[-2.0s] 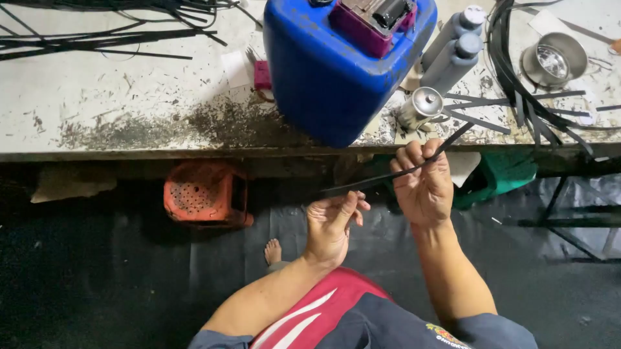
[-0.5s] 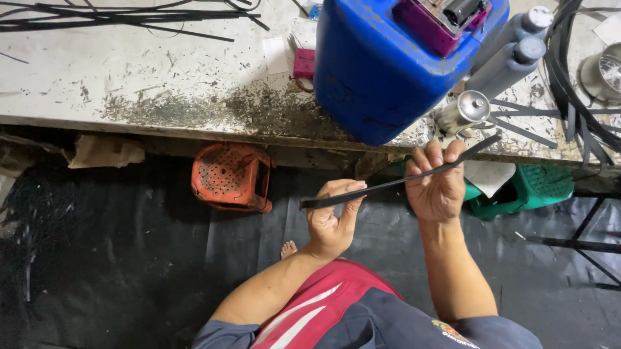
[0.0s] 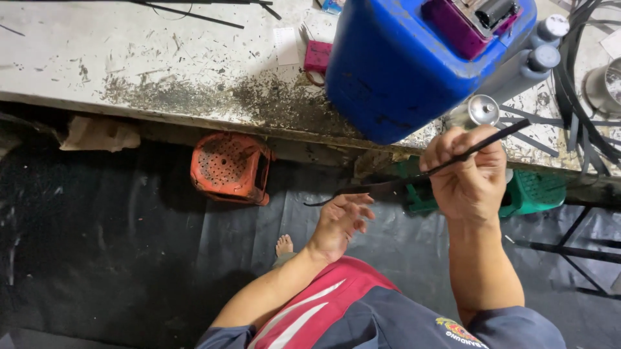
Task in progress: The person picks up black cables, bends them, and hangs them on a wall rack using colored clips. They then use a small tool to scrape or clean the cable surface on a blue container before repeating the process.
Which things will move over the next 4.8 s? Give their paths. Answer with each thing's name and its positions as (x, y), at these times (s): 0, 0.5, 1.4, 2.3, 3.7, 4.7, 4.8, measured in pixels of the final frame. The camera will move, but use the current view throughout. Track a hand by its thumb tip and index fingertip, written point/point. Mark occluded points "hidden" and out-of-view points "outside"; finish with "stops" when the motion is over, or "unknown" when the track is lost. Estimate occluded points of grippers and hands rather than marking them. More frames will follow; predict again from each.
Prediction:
flat black strip: (412, 179) (445, 192) (429, 203) (415, 208) (367, 182) (373, 193) (370, 193)
left hand: (359, 206)/(366, 196) (350, 194)/(353, 195) (359, 212)/(360, 210) (343, 216)/(347, 214) (339, 214)/(331, 223) (355, 182)/(353, 192) (349, 183)/(349, 192)
right hand: (467, 151)/(466, 151) (516, 175)/(519, 179) (517, 186)/(519, 187) (498, 183)/(506, 183) (412, 164)/(417, 167) (366, 191)/(372, 186) (363, 191)/(371, 188)

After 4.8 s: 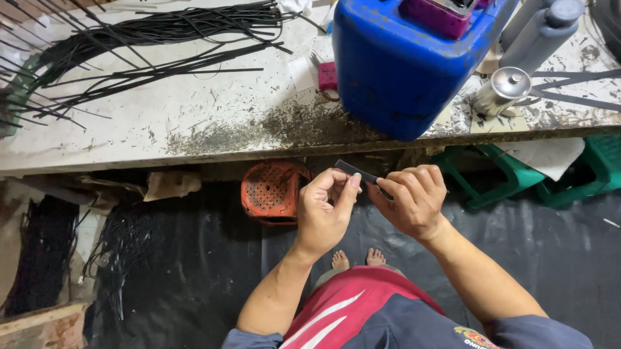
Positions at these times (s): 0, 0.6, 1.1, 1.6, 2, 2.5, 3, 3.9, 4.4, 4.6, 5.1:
flat black strip: (378, 184) (359, 186) (352, 190) (347, 196) (343, 201) (333, 213) (335, 216) (326, 201) (313, 195) stops
left hand: (356, 178)/(359, 186) (329, 182)/(332, 191) (303, 188)/(309, 196) (296, 212)/(304, 212) (335, 207)/(335, 211) (299, 226)/(303, 224) (322, 225)/(322, 227) (300, 215)/(303, 219) (303, 213)/(299, 216) (300, 206)/(291, 206) (281, 201)/(297, 196)
right hand: (371, 183)/(378, 179) (356, 187)/(361, 184) (356, 189)/(360, 187) (356, 197)/(359, 199) (349, 201)/(353, 212) (350, 211)/(354, 216) (352, 219)/(354, 223) (335, 205)/(338, 200) (322, 199)/(326, 194) (319, 201)/(322, 195) (316, 198)/(321, 195)

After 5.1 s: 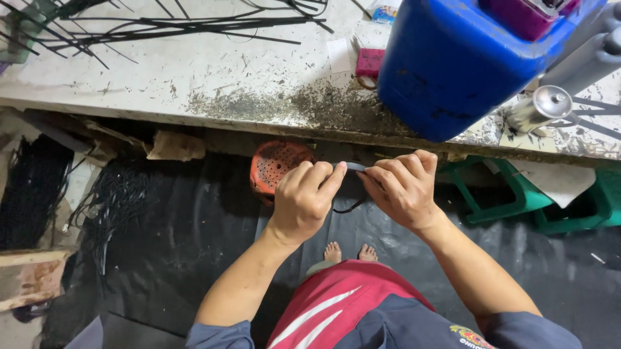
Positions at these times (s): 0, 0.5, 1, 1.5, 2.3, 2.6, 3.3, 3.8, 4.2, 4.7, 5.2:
flat black strip: (355, 167) (352, 164) (346, 153) (350, 148) (316, 150) (299, 156) (266, 181) (278, 185) (278, 212) stops
left hand: (328, 169)/(344, 167) (322, 161)/(324, 167) (331, 155)/(337, 155) (338, 149)/(338, 155) (294, 157)/(301, 157) (279, 164)/(279, 169) (274, 190)/(275, 189) (271, 195)/(272, 196) (283, 202)/(282, 199) (281, 213)/(280, 209) (277, 213)/(276, 210)
right hand: (361, 173)/(366, 171) (367, 173)/(373, 171) (352, 160)/(356, 159) (351, 152)/(356, 152) (331, 152)/(334, 154) (313, 159)/(319, 159) (269, 183)/(275, 186) (289, 199)/(293, 206) (302, 184)/(302, 186) (305, 191)/(308, 194) (300, 192)/(302, 197)

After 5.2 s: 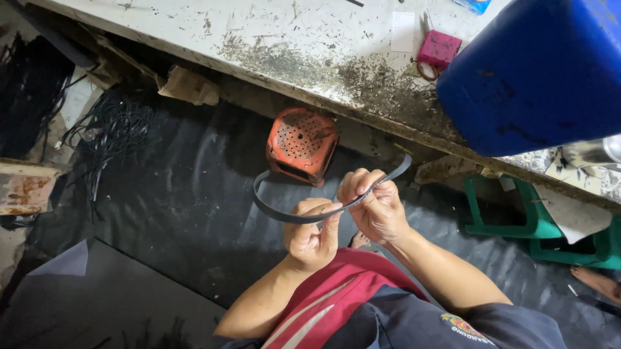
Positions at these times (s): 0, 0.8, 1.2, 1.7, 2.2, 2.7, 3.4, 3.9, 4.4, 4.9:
flat black strip: (335, 211) (329, 215) (329, 237) (325, 248) (322, 244) (319, 249) (311, 273) (291, 262) (243, 185) (243, 56)
left hand: (336, 211)/(337, 207) (232, 156)/(247, 155) (215, 147)/(228, 154) (226, 164)/(237, 172) (228, 157)/(239, 170) (220, 174)/(226, 180) (188, 176)/(199, 188) (153, 170)/(176, 178) (100, 188)/(134, 216) (201, 170)/(214, 218)
right hand: (362, 191)/(361, 196) (360, 196)/(361, 201) (362, 212)/(362, 218) (361, 212)/(357, 218) (365, 203)/(360, 208) (364, 207)/(363, 214) (357, 245)/(349, 248) (351, 221)/(348, 232) (322, 194)/(315, 199) (290, 210)/(314, 211)

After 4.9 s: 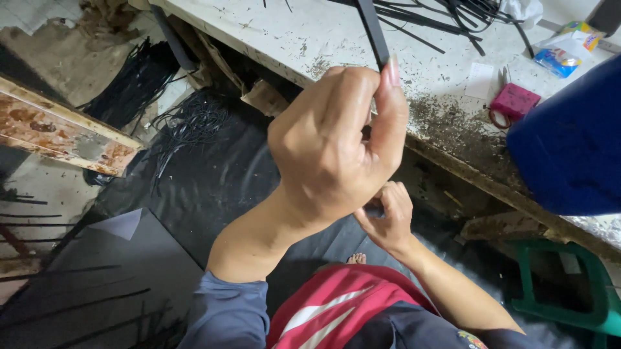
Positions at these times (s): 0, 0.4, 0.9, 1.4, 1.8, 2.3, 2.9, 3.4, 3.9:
flat black strip: (376, 44) (375, 40) (339, 10) (385, 118) (392, 91) outside outside outside hidden
left hand: (388, 70)/(370, 117) (383, 72)/(360, 128) (326, 35)/(316, 103) (222, 34)/(238, 91) (248, 40)/(260, 75) outside outside outside unknown
right hand: (353, 200)/(375, 206) (361, 190)/(371, 194) (356, 184)/(369, 194) (358, 143)/(364, 146) (336, 106)/(344, 100) outside/(322, 3) outside outside outside

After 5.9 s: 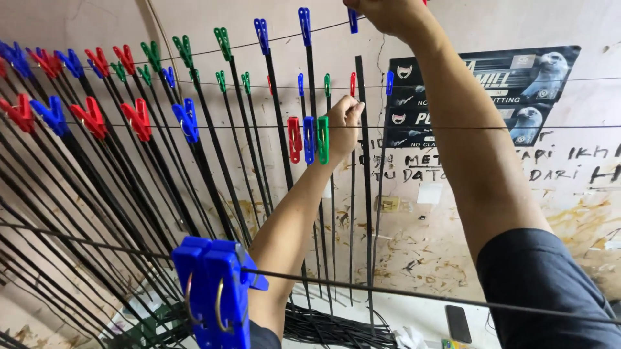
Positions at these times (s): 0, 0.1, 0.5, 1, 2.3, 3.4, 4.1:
flat black strip: (368, 194) (367, 193) (363, 190) (364, 186) (358, 184) stops
left hand: (360, 103)/(360, 114) (360, 99)/(360, 109) (360, 92)/(358, 105) (360, 90)/(359, 102) (356, 88)/(354, 99) (356, 133)/(350, 123) (377, 300)/(383, 293)

